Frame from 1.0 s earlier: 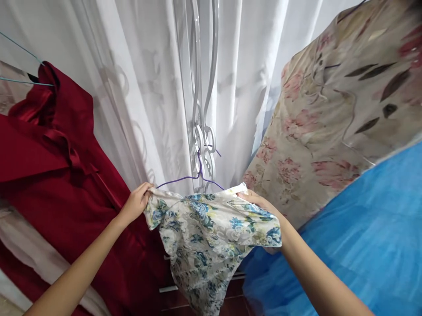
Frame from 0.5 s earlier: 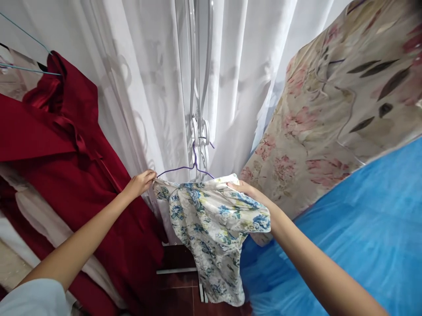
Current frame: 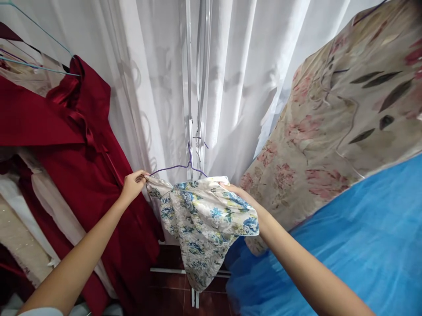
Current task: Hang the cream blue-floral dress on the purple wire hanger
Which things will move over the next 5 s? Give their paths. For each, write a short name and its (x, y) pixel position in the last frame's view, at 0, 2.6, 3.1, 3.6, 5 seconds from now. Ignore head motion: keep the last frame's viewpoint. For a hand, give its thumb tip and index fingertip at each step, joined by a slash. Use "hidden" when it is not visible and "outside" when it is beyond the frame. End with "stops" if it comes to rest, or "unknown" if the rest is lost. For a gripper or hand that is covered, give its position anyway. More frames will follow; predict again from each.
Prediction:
cream blue-floral dress: (201, 224) (198, 242) (181, 227) (185, 233) (184, 220)
purple wire hanger: (189, 169) (196, 175) stops
right hand: (219, 188)/(210, 189) (253, 206)/(253, 202) (188, 228)/(188, 235) (197, 238)/(199, 252) (196, 193)/(199, 202)

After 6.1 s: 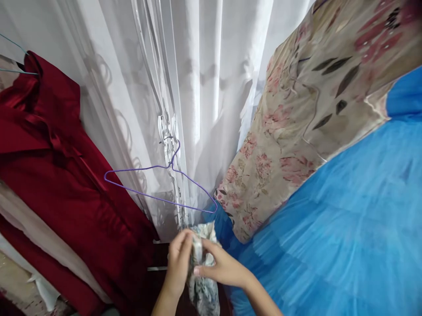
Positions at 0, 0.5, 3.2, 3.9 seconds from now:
cream blue-floral dress: (204, 268) (226, 257) (164, 242) (164, 218)
left hand: (189, 234)/(194, 237) (193, 268)/(190, 259) (144, 251)/(155, 243) (165, 254)/(164, 246)
right hand: (197, 267)/(193, 248) (228, 218)/(221, 217) (178, 246)/(180, 247) (161, 248)/(168, 254)

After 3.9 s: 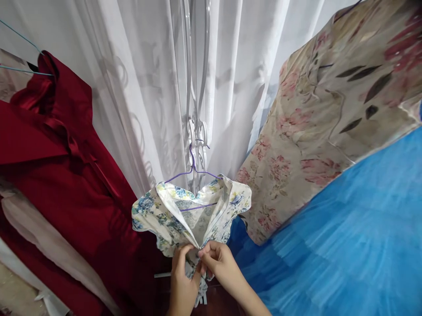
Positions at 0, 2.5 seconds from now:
cream blue-floral dress: (190, 224) (266, 282)
left hand: (196, 262)/(193, 253) (246, 291)/(240, 270)
right hand: (195, 255)/(201, 262) (268, 277)/(271, 272)

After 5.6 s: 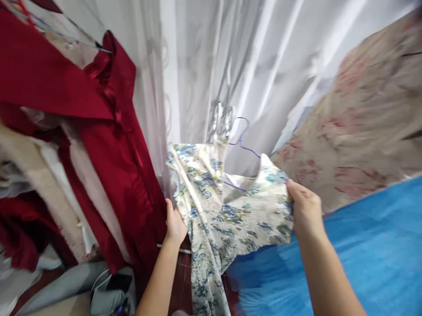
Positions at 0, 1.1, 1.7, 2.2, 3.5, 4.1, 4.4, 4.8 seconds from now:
cream blue-floral dress: (218, 215) (207, 217) (227, 212) (226, 208) (208, 201) (197, 251) (267, 266) (235, 221)
left hand: (174, 196)/(185, 193) (189, 236)/(187, 228) (229, 237)/(229, 242) (219, 225)/(220, 227) (164, 154)/(164, 153) (216, 210)/(215, 210) (230, 288)/(234, 269) (201, 211)/(207, 214)
right hand: (285, 183)/(281, 184) (219, 216)/(218, 227) (235, 220)/(233, 233) (235, 169)/(230, 178) (212, 198)/(210, 208) (212, 222)/(210, 217) (277, 217)/(275, 217) (249, 162)/(246, 163)

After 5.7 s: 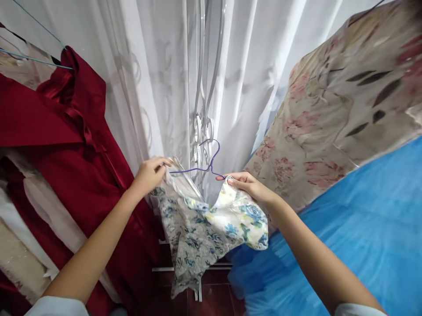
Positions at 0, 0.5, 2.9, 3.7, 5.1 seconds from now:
cream blue-floral dress: (204, 230) (197, 237) (187, 240) (199, 216) (212, 220)
left hand: (162, 168)/(171, 166) (179, 180)/(181, 180) (173, 260)/(173, 249) (204, 246)/(204, 251) (150, 197)/(151, 198)
right hand: (228, 181)/(218, 182) (254, 200)/(251, 193) (199, 234)/(200, 243) (205, 225)/(207, 235) (201, 216)/(206, 224)

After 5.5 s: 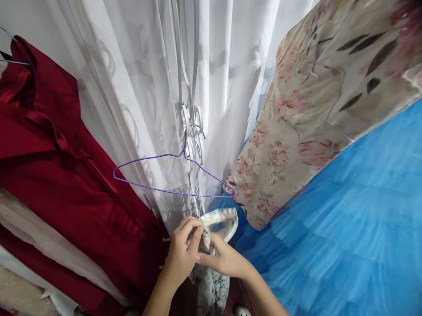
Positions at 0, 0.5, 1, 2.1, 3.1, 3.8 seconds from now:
cream blue-floral dress: (212, 263) (237, 255) (220, 229) (196, 225) (196, 234) (193, 221)
purple wire hanger: (180, 168) (180, 168) (180, 168) (174, 152) (203, 159) (203, 159)
left hand: (198, 227)/(201, 230) (214, 252)/(214, 245) (190, 229)/(192, 231) (153, 169)/(150, 169) (148, 218)/(158, 207) (184, 245)/(181, 241)
right hand: (198, 252)/(196, 240) (259, 217)/(267, 219) (220, 169)/(216, 168) (234, 172)/(238, 182) (256, 182)/(247, 191) (205, 224)/(209, 238)

